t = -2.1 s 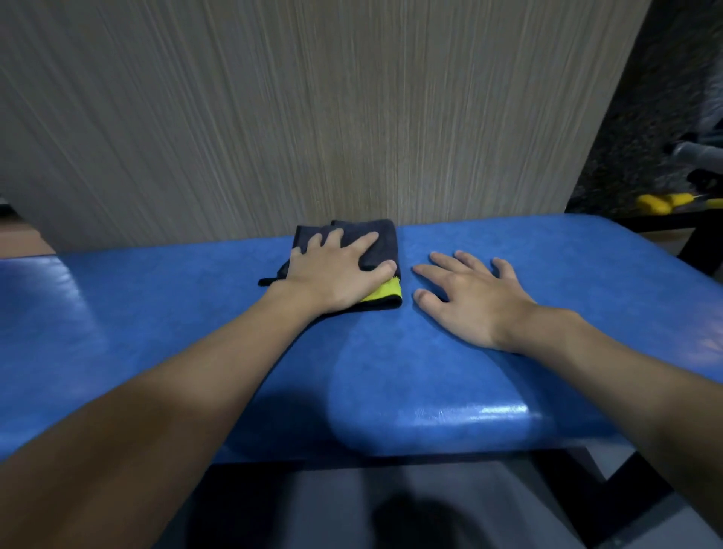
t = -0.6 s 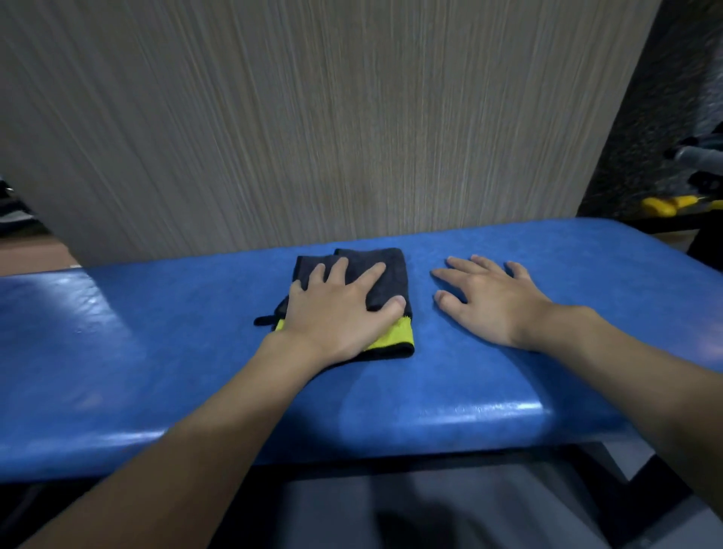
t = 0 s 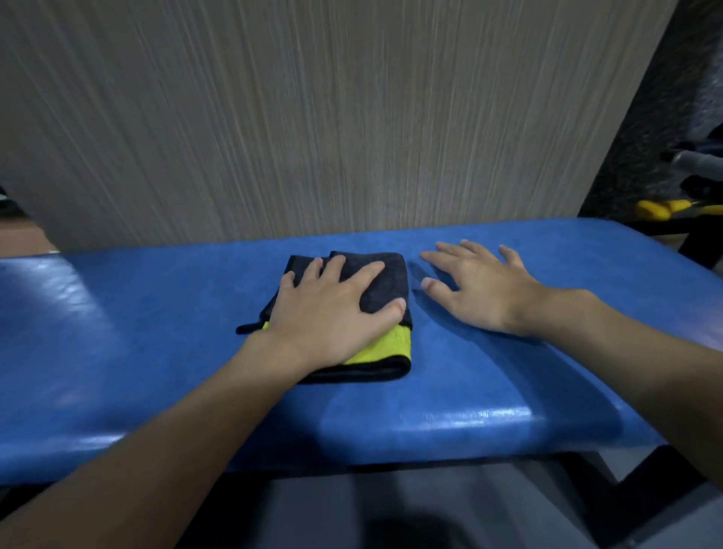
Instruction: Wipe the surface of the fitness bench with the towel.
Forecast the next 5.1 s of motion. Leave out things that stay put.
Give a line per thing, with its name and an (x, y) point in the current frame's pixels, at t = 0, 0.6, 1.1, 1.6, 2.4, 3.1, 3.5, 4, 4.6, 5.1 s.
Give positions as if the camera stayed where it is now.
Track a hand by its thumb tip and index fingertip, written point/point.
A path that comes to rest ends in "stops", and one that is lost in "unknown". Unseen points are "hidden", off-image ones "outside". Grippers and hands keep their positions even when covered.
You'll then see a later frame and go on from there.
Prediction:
folded dark gray and yellow towel: (341, 316) (342, 274) (325, 350) (329, 257) (304, 370) (313, 259) (293, 342) (298, 323) (305, 270) (271, 364)
left hand: (401, 301)/(381, 259) (388, 266)/(368, 236) (387, 331)/(367, 274) (372, 243)/(356, 222) (377, 349)/(350, 287) (356, 246)/(339, 225) (353, 329)/(337, 279) (352, 301)/(338, 261) (346, 256)/(333, 232) (335, 357)/(318, 289)
right hand: (424, 279)/(420, 250) (420, 281)/(418, 257) (414, 270)/(405, 246) (408, 273)/(401, 251) (401, 262)/(388, 238) (384, 281)/(377, 257) (381, 282)/(378, 259) (376, 278)/(373, 256) (376, 278)/(374, 256) (367, 287)/(370, 263)

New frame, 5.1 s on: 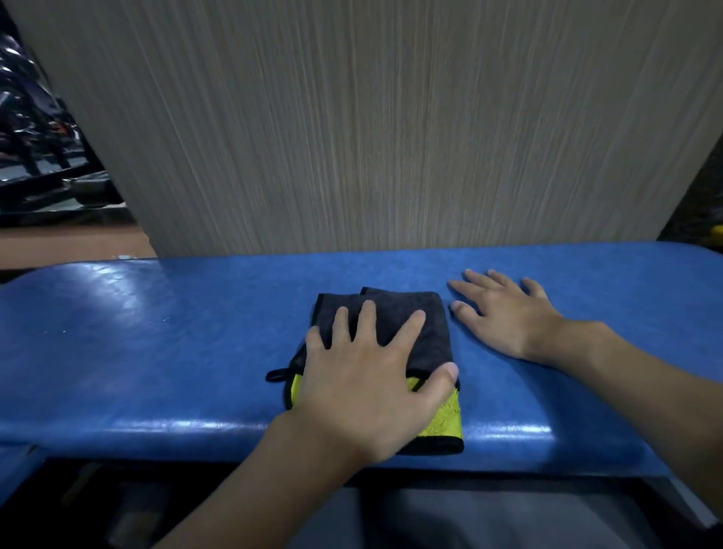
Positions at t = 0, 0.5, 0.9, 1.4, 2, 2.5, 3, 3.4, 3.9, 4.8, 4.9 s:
folded dark gray and yellow towel: (377, 368) (378, 317) (378, 269) (371, 366) (373, 305) (374, 283) (363, 378) (362, 318) (360, 280) (341, 318) (344, 296)
left hand: (444, 365)/(418, 301) (431, 300)/(409, 266) (420, 256)/(402, 237) (432, 361)/(410, 302) (426, 288)/(407, 258) (419, 275)/(401, 248) (434, 376)/(409, 308) (409, 300)/(392, 266) (399, 271)/(385, 246) (389, 304)/(370, 269) (387, 283)/(370, 255)
right hand: (453, 302)/(451, 278) (452, 299)/(442, 277) (451, 297)/(441, 275) (451, 299)/(441, 279) (449, 308)/(443, 283) (449, 306)/(441, 282) (448, 308)/(445, 286) (427, 301)/(426, 278) (425, 304)/(424, 281) (412, 301)/(410, 277) (413, 302)/(410, 277)

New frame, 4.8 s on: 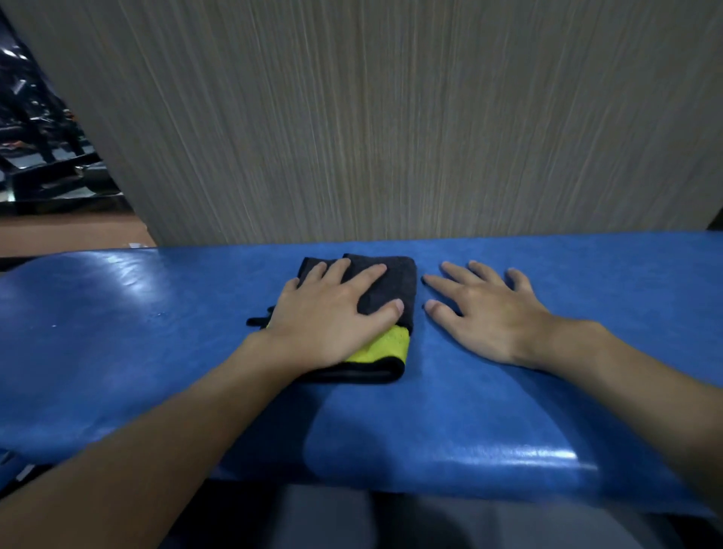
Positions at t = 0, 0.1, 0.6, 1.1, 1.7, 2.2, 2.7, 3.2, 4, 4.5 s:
folded dark gray and yellow towel: (347, 317) (350, 291) (348, 289) (328, 374) (345, 266) (325, 343) (316, 358) (328, 268) (291, 372) (317, 269)
left hand: (401, 303)/(380, 261) (398, 278)/(379, 246) (394, 284)/(379, 250) (413, 369)/(389, 296) (397, 255)/(381, 228) (394, 342)/(379, 285) (390, 343)/(370, 286) (379, 254)/(365, 230) (358, 354)/(345, 294) (363, 254)/(347, 232)
right hand: (426, 298)/(424, 271) (427, 299)/(424, 271) (427, 298)/(425, 272) (429, 292)/(423, 263) (427, 296)/(422, 271) (425, 297)/(420, 271) (408, 298)/(404, 274) (410, 298)/(404, 271) (398, 298)/(390, 275) (394, 303)/(386, 276)

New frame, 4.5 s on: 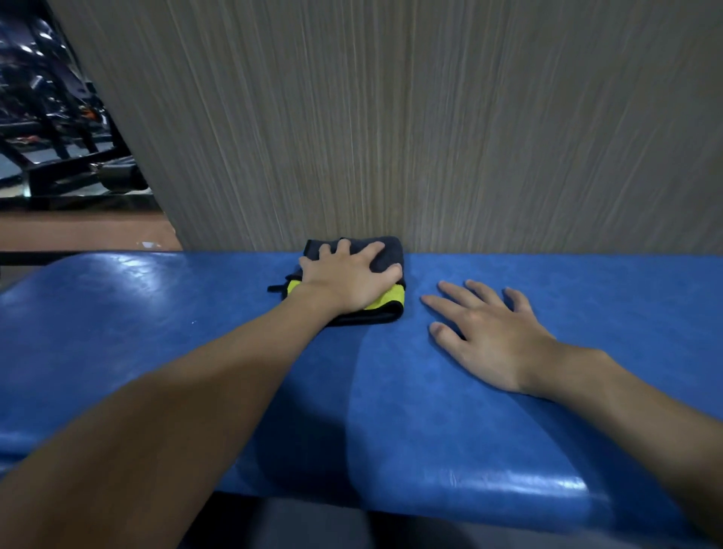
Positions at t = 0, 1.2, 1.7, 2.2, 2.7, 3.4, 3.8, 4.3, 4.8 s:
folded dark gray and yellow towel: (349, 280) (324, 306) (326, 290) (277, 393) (310, 291) (260, 381) (274, 352) (299, 280) (242, 382)
left hand: (398, 267)/(378, 243) (378, 293)/(363, 259) (375, 282)/(361, 253) (345, 387)/(333, 315) (358, 277)/(344, 249) (318, 378)/(312, 317) (332, 336)/(324, 287) (342, 270)/(333, 243) (293, 380)/(302, 314)
right hand: (434, 319)/(423, 290) (388, 307)/(392, 283) (391, 309)/(394, 282) (389, 309)/(395, 287) (383, 308)/(382, 284) (382, 311)/(382, 287) (363, 313)/(364, 286) stops

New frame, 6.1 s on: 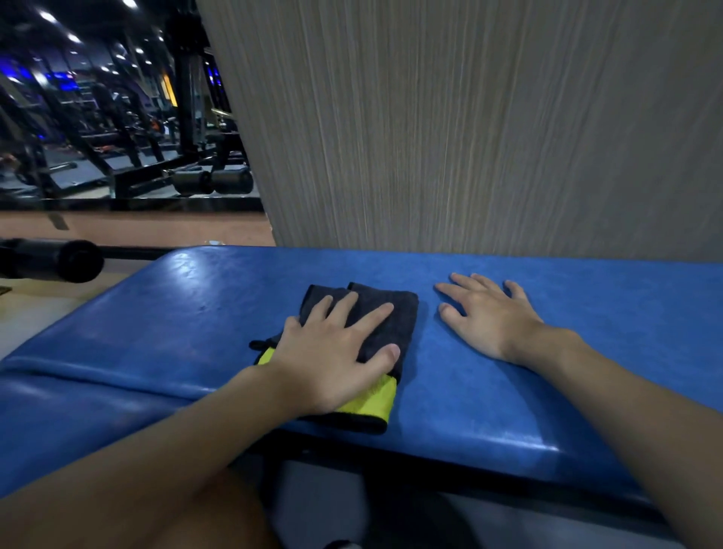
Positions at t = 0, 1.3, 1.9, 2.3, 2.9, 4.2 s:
folded dark gray and yellow towel: (345, 354) (323, 348) (339, 291) (341, 285) (301, 345) (297, 323)
left hand: (395, 349)/(388, 300) (369, 346)/(368, 296) (384, 282)/(375, 253) (379, 280)/(371, 252) (355, 332)/(347, 289) (344, 309)/(342, 274)
right hand: (440, 304)/(437, 283) (419, 304)/(416, 281) (401, 300)/(400, 278) (402, 300)/(401, 277) (390, 293)/(391, 272) (373, 288)/(375, 268)

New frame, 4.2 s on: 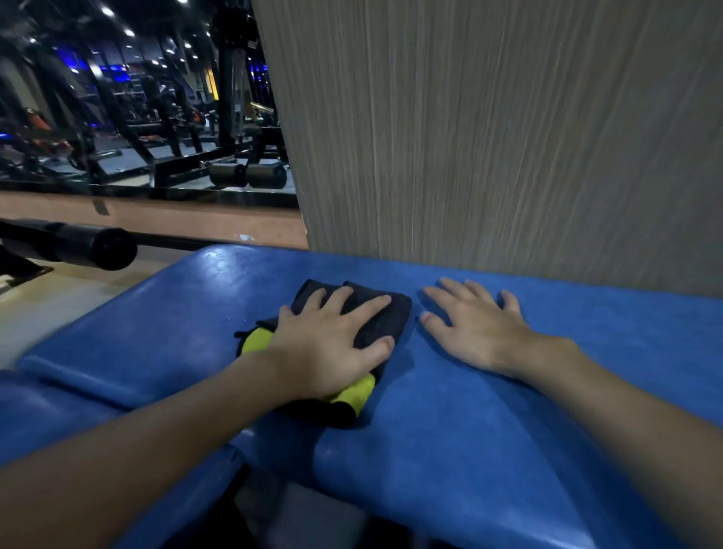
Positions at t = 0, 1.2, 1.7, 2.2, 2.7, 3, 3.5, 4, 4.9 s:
folded dark gray and yellow towel: (332, 349) (306, 367) (346, 280) (276, 360) (312, 302) (322, 278) (248, 365) (300, 293) (240, 356)
left hand: (389, 338)/(385, 292) (365, 361)/(365, 303) (388, 270)/(381, 247) (317, 359)/(328, 304) (355, 296)/(351, 263) (361, 273)/(356, 245) (286, 369)/(299, 309) (336, 287)/(336, 257) (279, 358)/(294, 303)
right hand: (422, 312)/(423, 287) (412, 307)/(414, 282) (406, 313)/(408, 287) (408, 316)/(407, 291) (393, 313)/(397, 288) (393, 312)/(395, 287) (393, 313)/(396, 293) (363, 312)/(366, 287) (363, 313)/(366, 291)

